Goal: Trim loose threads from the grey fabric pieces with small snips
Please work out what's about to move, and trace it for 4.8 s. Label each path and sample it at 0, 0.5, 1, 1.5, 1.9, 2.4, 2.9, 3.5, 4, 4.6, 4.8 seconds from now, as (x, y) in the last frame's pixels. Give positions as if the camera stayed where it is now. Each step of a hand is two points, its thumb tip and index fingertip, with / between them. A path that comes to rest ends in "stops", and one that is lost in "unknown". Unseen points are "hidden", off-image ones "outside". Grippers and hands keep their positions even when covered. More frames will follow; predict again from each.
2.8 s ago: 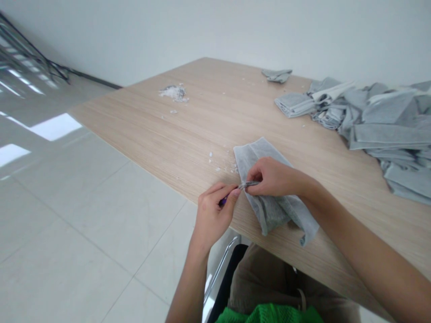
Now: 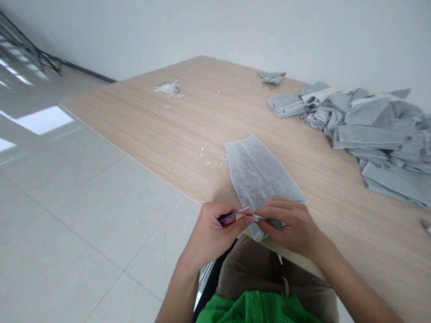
purple thread snips: (232, 216) (237, 216) (204, 157) (206, 154) (218, 169) (228, 181) (240, 188) (249, 177) (250, 177) (250, 161) (255, 162)
long grey fabric piece: (261, 182) (272, 188) (281, 190) (302, 202) (306, 206) (299, 211) (311, 214) (309, 211) stops
left hand: (254, 218)/(254, 217) (265, 224)/(258, 231) (219, 162)/(212, 165) (210, 157)/(210, 154) (222, 173)/(225, 166) (225, 181)/(225, 178) (237, 188)/(245, 176) (242, 179)/(246, 167) (247, 178)/(251, 166) (253, 167)/(252, 158) (256, 165)/(254, 161)
right hand: (258, 220)/(250, 221) (274, 233)/(266, 237) (297, 237)/(292, 237) (342, 240)/(339, 237) (339, 265)/(323, 249) (246, 186)/(241, 168) (259, 180)/(254, 167) (263, 178)/(258, 166) (266, 174)/(259, 166) stops

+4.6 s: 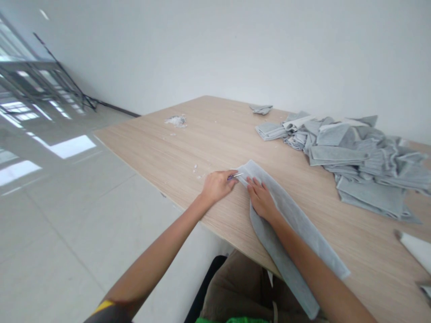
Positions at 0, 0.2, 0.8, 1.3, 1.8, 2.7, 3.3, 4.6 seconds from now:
purple thread snips: (234, 177) (239, 177) (230, 176) (211, 168) (230, 166) (220, 166) (218, 167) (211, 163)
left hand: (235, 181)/(236, 174) (238, 179)/(238, 177) (226, 178)/(227, 179) (208, 173)/(210, 169) (232, 170)/(235, 164) (218, 168)/(221, 164) (219, 171)/(222, 165) (214, 166)/(210, 168)

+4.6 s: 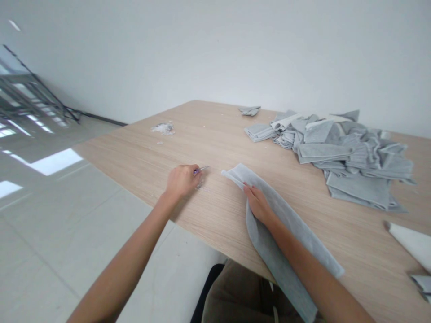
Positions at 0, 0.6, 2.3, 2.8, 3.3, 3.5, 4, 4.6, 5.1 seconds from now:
purple thread snips: (199, 170) (202, 187) hidden hidden (277, 187) (275, 192) stops
long grey fabric piece: (281, 226) (282, 229) hidden hidden (292, 213) (289, 220) (291, 221) (294, 225) (301, 225)
left hand: (202, 173)/(199, 176) (208, 186)/(209, 175) unknown
right hand: (245, 187)/(236, 185) (234, 197)/(234, 187) unknown

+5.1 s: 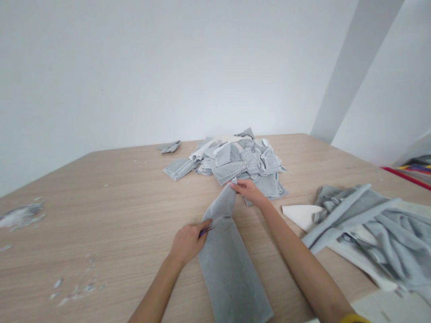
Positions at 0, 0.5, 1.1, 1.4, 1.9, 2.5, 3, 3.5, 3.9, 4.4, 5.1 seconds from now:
purple thread snips: (205, 231) (211, 218) (219, 200) (219, 203) (220, 206) stops
long grey fabric piece: (229, 256) (230, 253) (233, 257) (232, 259) (233, 260) (234, 263) stops
right hand: (231, 186)/(227, 187) (230, 191)/(223, 189) (232, 200)/(226, 200) (232, 202)/(228, 208) (232, 204)/(231, 211) (232, 205)/(230, 211) (231, 205)/(234, 214) (232, 205)/(233, 214) (232, 205)/(232, 213) (232, 205)/(234, 214) (232, 204)/(236, 214)

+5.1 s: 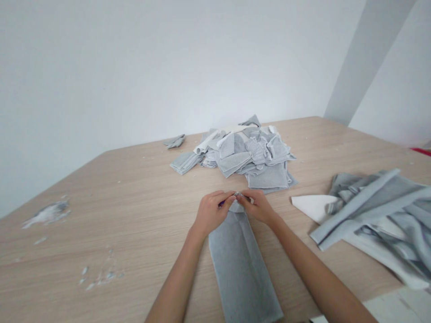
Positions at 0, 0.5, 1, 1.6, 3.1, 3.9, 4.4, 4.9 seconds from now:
purple thread snips: (225, 201) (226, 202) (222, 210) (216, 220) (178, 270) (123, 281) (128, 285) (114, 291)
long grey fabric piece: (240, 258) (241, 258) (243, 263) (244, 265) (236, 295) (204, 295) (209, 285) (205, 292)
left hand: (234, 197)/(237, 196) (235, 198)/(238, 200) (231, 204)/(235, 208) (226, 213)/(230, 215) (184, 255)/(195, 262) (123, 272)/(137, 274) (120, 275)/(135, 274) (110, 290)/(132, 281)
right hand: (236, 197)/(241, 207) (236, 197)/(242, 208) (234, 205)/(240, 214) (231, 213)/(233, 218) (189, 250)/(189, 256) (132, 266)/(134, 272) (136, 262)/(140, 264) (140, 272)/(145, 272)

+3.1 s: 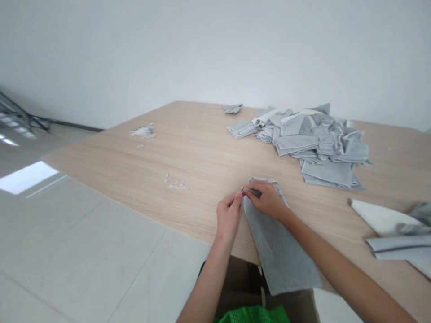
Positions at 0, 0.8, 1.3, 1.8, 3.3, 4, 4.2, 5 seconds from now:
purple thread snips: (234, 201) (193, 190) (193, 195) (190, 191) (197, 200) stops
long grey fabric piece: (278, 240) (248, 227) (249, 224) (249, 225) (250, 223) (251, 223) (250, 223) (255, 225)
left hand: (242, 193)/(246, 203) (195, 184)/(201, 190) (191, 185)/(197, 191) (190, 189)/(199, 192) (203, 195)/(207, 191) (201, 195)/(206, 192) stops
right hand: (245, 191)/(243, 196) (200, 183)/(199, 188) (200, 183)/(201, 186) (205, 190)/(205, 192) stops

